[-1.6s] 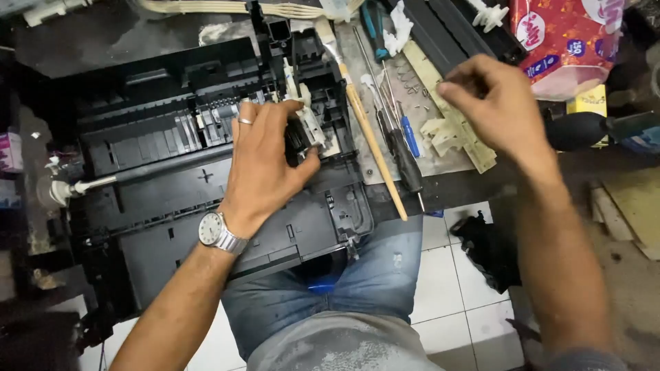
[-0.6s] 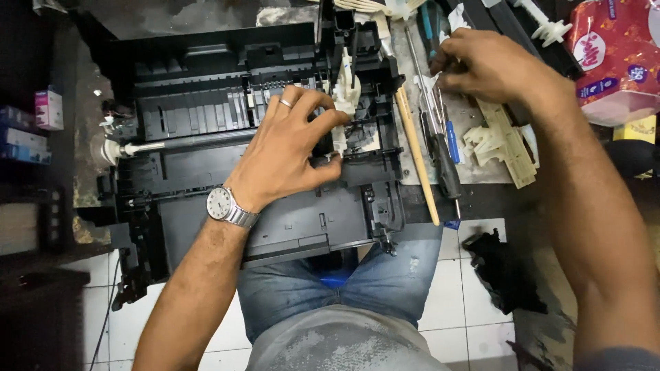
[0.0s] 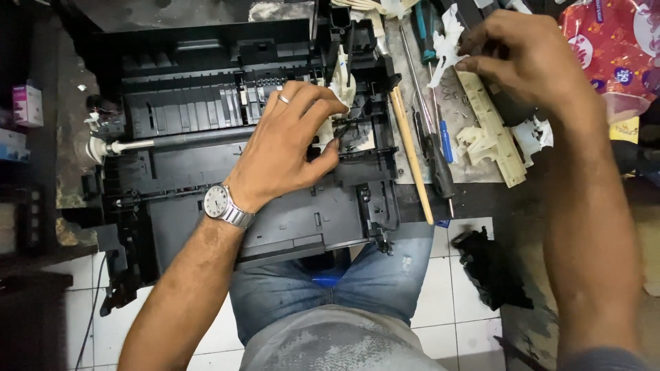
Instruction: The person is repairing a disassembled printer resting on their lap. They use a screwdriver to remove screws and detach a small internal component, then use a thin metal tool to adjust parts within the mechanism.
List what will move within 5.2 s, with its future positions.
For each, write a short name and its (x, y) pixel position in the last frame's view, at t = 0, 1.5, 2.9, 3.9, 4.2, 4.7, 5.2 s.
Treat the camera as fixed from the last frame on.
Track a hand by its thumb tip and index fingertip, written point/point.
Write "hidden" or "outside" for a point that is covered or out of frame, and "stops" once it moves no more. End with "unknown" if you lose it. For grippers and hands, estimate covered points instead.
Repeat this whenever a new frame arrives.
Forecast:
small white plastic lever: (444, 65) (373, 114) (350, 152) (357, 148) stops
left hand: (336, 141)/(341, 113) (337, 144)/(338, 116) (335, 143)/(335, 129) stops
right hand: (467, 65)/(470, 46) (394, 101)/(415, 108) (356, 162)/(351, 146) (388, 144)/(368, 132) (378, 149)/(365, 133) (378, 147)/(366, 141) (375, 145)/(370, 140)

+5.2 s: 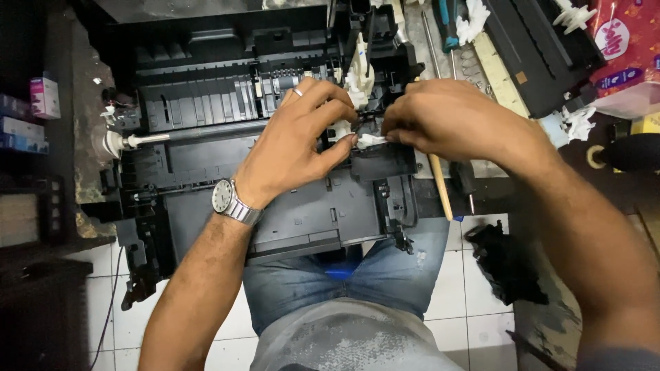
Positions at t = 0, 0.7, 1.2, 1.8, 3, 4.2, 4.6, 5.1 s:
right hand: (393, 138)/(388, 133) (393, 141)/(385, 136) (389, 135)/(381, 138) (392, 136)/(381, 139) (390, 136)/(388, 138) (414, 135)/(386, 142) (401, 144)/(387, 140) (394, 157)/(371, 142)

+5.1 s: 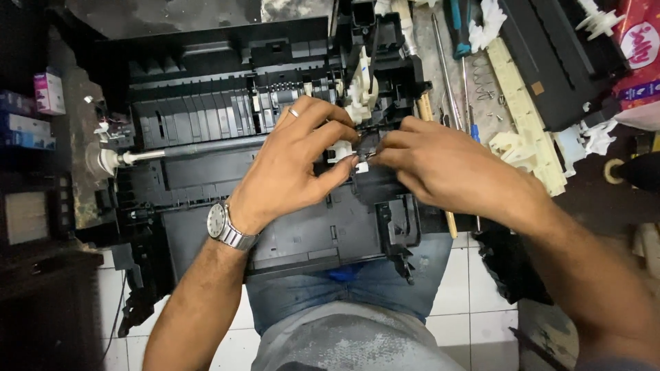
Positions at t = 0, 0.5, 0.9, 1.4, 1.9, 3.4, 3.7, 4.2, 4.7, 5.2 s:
white and black printhead capping unit: (341, 151) (342, 151) (340, 152) (340, 152) (341, 152) (342, 154) (344, 158) (343, 170) (338, 167) (342, 155)
left hand: (359, 155)/(354, 141) (359, 157)/(356, 140) (358, 156)/(354, 142) (356, 157)/(354, 142) (358, 158)/(355, 141) (360, 159)/(357, 143) (363, 168)/(359, 149) (364, 175)/(359, 163) (326, 187)/(339, 140) (332, 171)/(347, 136)
right hand: (397, 176)/(374, 159) (406, 162)/(382, 149) (400, 167)/(395, 162) (390, 175)/(375, 154) (399, 172)/(395, 158) (385, 182)/(382, 155) (383, 168)/(382, 158) (385, 165)/(386, 158) (383, 170)/(384, 160) (386, 169)/(390, 159)

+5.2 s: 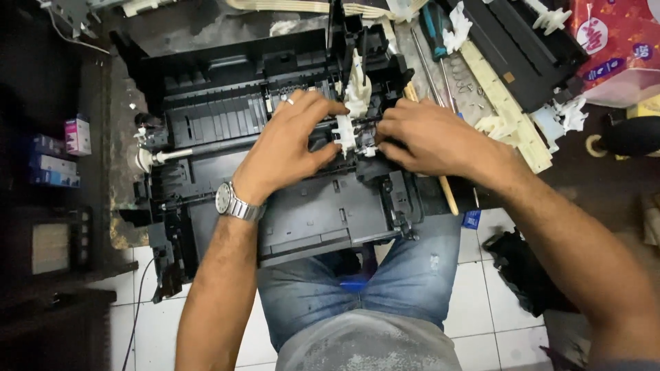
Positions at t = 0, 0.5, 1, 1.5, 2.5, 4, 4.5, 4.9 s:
white and black printhead capping unit: (344, 133) (352, 128) (355, 116) (357, 120) (371, 119) (374, 120) (379, 125) (377, 125)
left hand: (337, 148)/(347, 115) (340, 140)/(353, 111) (337, 150)/(345, 106) (345, 159)/(353, 102) (372, 139)/(373, 99) (370, 141)/(362, 144) (371, 144)/(365, 145) (368, 146)/(363, 147)
right hand: (385, 151)/(387, 145) (385, 151)/(385, 143) (361, 145)/(364, 106) (361, 133)/(364, 112) (383, 134)/(381, 109) (384, 139)/(388, 110) (390, 141)/(394, 112) (394, 139)/(394, 111)

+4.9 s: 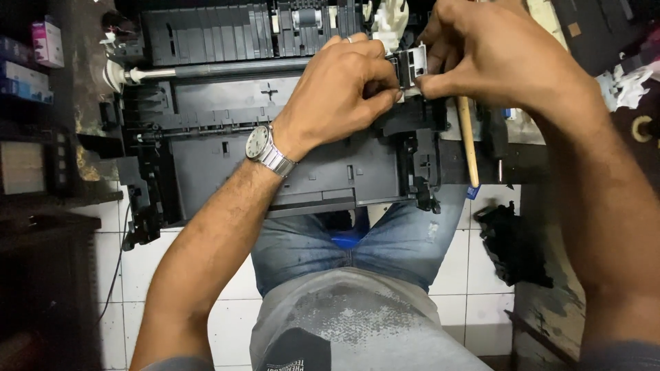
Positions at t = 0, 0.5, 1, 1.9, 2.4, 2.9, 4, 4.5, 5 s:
white and black printhead capping unit: (409, 68) (408, 69) (405, 70) (407, 71) (405, 72) (408, 63) (412, 61) (422, 70) (423, 66)
left hand: (395, 94)/(389, 94) (393, 96)/(384, 97) (393, 105)/(386, 102) (389, 76)/(375, 64) (390, 76)/(383, 58) (395, 65)/(385, 55) (409, 82)/(389, 52) (410, 86)/(396, 53) (429, 94)/(417, 26)
right hand: (427, 89)/(435, 52) (428, 86)/(429, 54) (421, 74)/(428, 53) (420, 81)/(427, 48) (423, 69)/(426, 51) (424, 50)/(422, 29) (418, 69)/(419, 43) (422, 71)/(429, 60) (403, 68)/(419, 51)

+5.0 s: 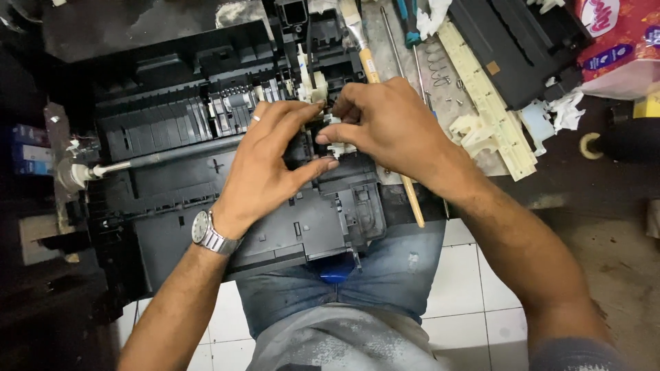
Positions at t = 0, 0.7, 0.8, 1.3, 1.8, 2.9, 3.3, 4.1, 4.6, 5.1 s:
thin metal pick tool: hidden hidden hidden hidden hidden (451, 81) (418, 102) (414, 96) (413, 100) (412, 102)
left hand: (335, 165)/(318, 106) (344, 166)/(329, 120) (343, 166)/(328, 119) (342, 164)/(326, 118) stops
right hand: (315, 141)/(332, 120) (473, 84)/(478, 93) (494, 106)/(498, 107) (410, 105)/(425, 99) (401, 111)/(416, 100) (445, 86)/(447, 84) (409, 113)/(417, 98) (407, 104)/(418, 92) stops

